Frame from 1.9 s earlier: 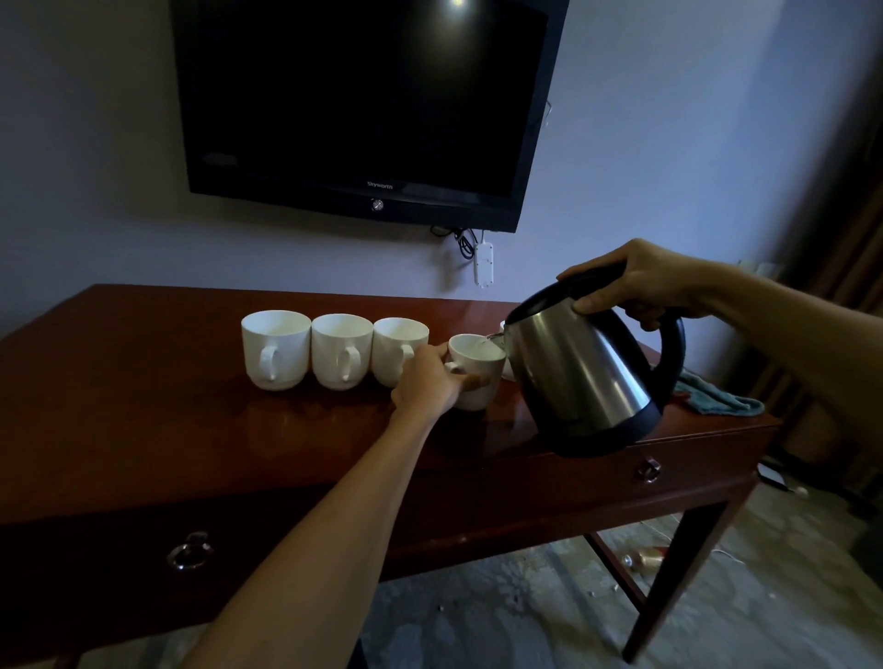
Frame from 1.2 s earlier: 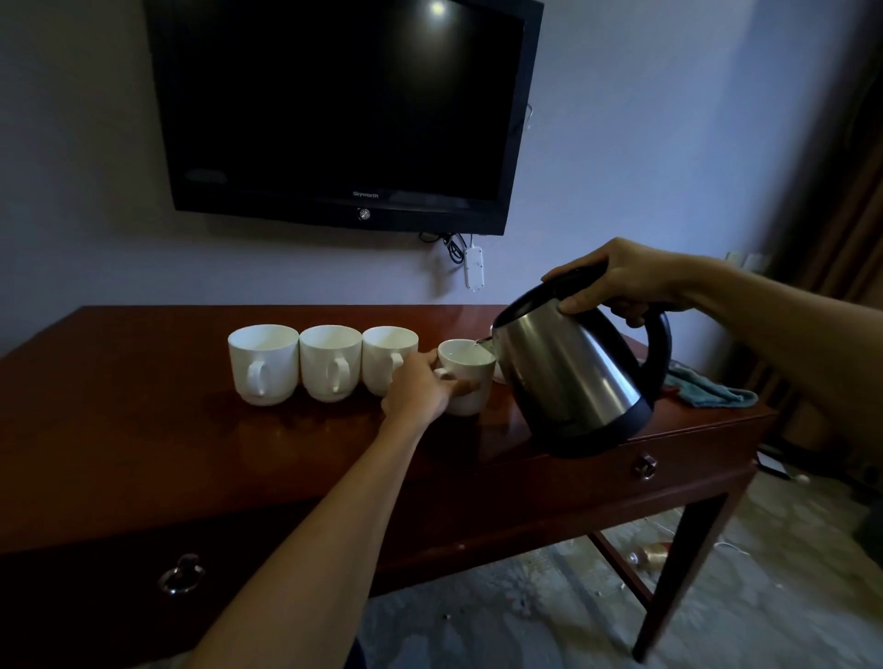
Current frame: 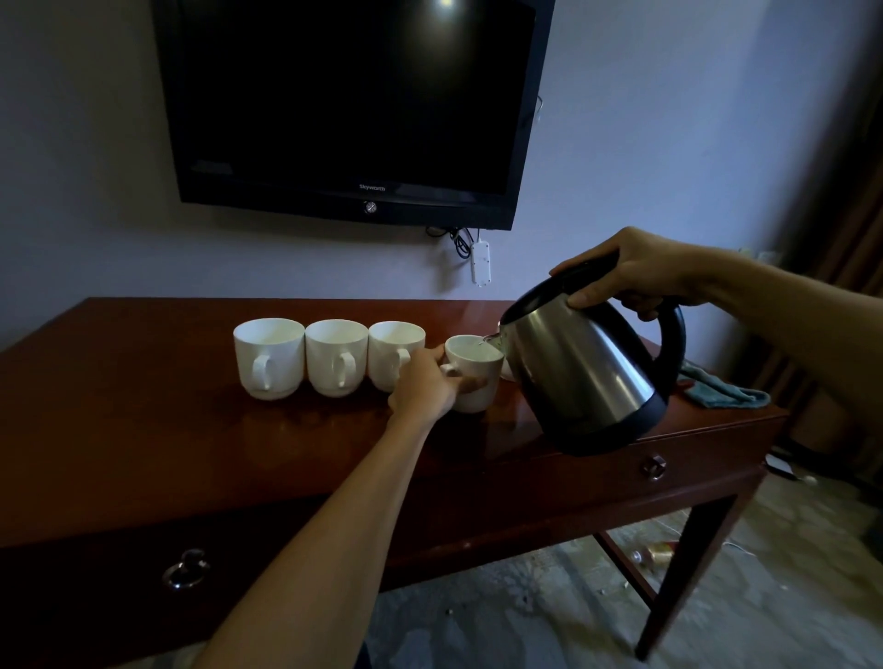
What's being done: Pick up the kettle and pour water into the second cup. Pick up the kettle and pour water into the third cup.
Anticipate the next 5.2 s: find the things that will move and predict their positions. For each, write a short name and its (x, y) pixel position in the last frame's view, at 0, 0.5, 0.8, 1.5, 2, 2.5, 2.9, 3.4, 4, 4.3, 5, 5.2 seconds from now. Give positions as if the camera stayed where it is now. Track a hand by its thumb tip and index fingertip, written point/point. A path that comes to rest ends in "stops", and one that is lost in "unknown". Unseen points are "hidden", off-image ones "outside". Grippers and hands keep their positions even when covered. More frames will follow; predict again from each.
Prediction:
stainless steel kettle with black handle: (584, 363) (583, 363) (582, 365) (587, 380) (587, 382) (585, 376) (584, 376) (585, 383) (563, 388) (561, 385) (528, 376) (529, 375)
white ceramic mug: (473, 372) (474, 372) (472, 372) (474, 369) (461, 357) (464, 350) (465, 350) (466, 367) stops
white ceramic mug: (396, 355) (396, 355) (396, 355) (396, 355) (396, 355) (396, 355) (396, 355) (396, 355) (396, 355) (403, 367) (420, 383) (421, 383)
left hand: (487, 379)/(461, 349) (486, 377)/(460, 350) (490, 378)/(461, 349) (491, 371)/(461, 352) (495, 359)/(445, 347) (507, 349)/(449, 334) (502, 329)/(453, 336) (440, 363)/(400, 339) (422, 358)/(380, 347) (433, 365)/(383, 352) (428, 376)/(392, 361) (430, 377)/(392, 361)
right hand: (576, 303)/(552, 278) (579, 305)/(556, 280) (580, 305)/(557, 280) (620, 339)/(624, 298) (621, 350)/(635, 305) (614, 345)/(629, 302) (617, 346)/(629, 300) (612, 352)/(626, 304) (597, 361)/(612, 304) (596, 355)/(607, 301) (530, 314)/(514, 277) (520, 311)/(501, 280)

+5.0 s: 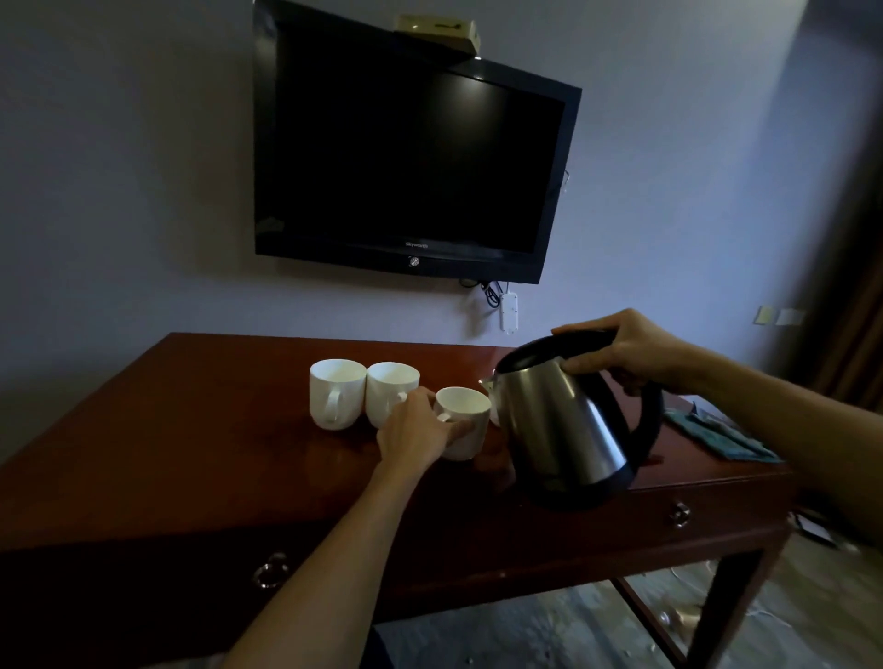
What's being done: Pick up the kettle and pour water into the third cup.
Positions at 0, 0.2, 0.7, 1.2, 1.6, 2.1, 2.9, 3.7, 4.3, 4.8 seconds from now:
right hand: (567, 368)/(553, 337) (558, 365)/(541, 338) (554, 365)/(535, 342) stops

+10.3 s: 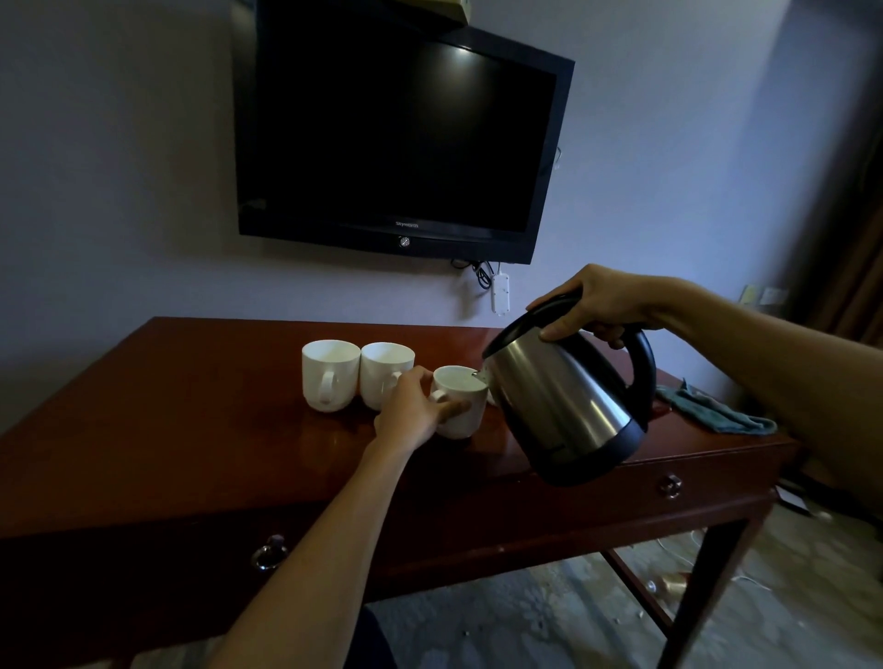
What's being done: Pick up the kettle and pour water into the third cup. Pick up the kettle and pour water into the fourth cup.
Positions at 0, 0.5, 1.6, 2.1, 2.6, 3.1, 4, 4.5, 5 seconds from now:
stainless steel kettle with black handle: (564, 395) (562, 395) (585, 413) (578, 412) (572, 412) (548, 403) (522, 394) (522, 388) (523, 385)
white ceramic mug: (459, 401) (461, 401) (463, 378) (458, 394) stops
white ceramic mug: (386, 375) (386, 375) (386, 375) (386, 375) (387, 374) (413, 403) stops
left hand: (472, 404)/(441, 384) (469, 399)/(440, 382) (493, 374)/(443, 365) (439, 358)/(415, 356) (416, 382)/(366, 361) (430, 401)/(390, 377) (423, 406)/(389, 377) stops
right hand: (546, 338)/(530, 318) (572, 342)/(562, 310) (617, 385)/(621, 340) (611, 383)/(617, 336) (605, 380)/(608, 333) (567, 363)/(562, 318) (512, 337)/(493, 313) (505, 330)/(485, 310) (500, 329)/(481, 310)

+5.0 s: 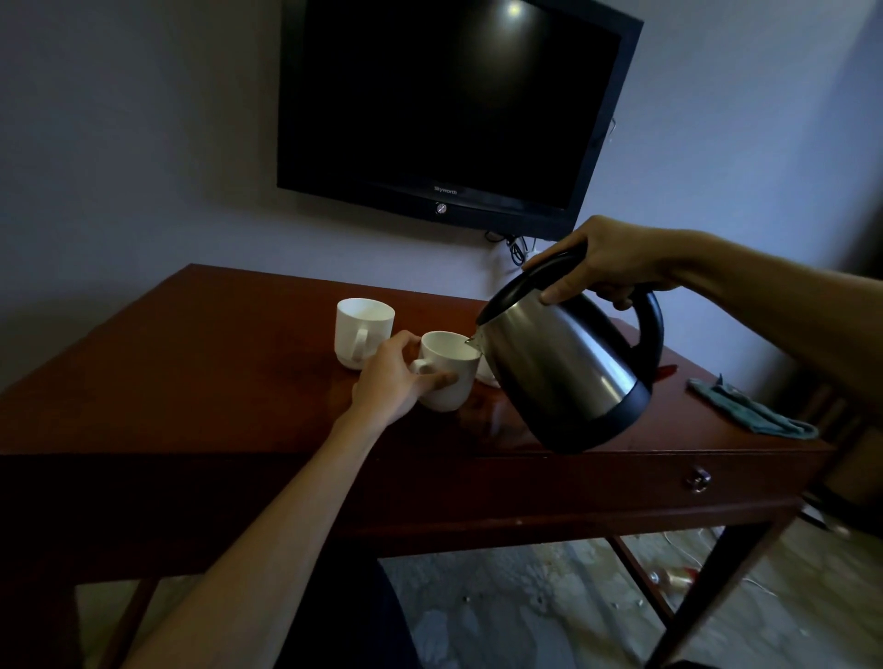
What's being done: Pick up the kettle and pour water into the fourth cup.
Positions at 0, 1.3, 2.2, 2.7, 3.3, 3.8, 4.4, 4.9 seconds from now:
right hand: (548, 299)/(528, 278) (540, 294)/(518, 274) (537, 290)/(514, 272) stops

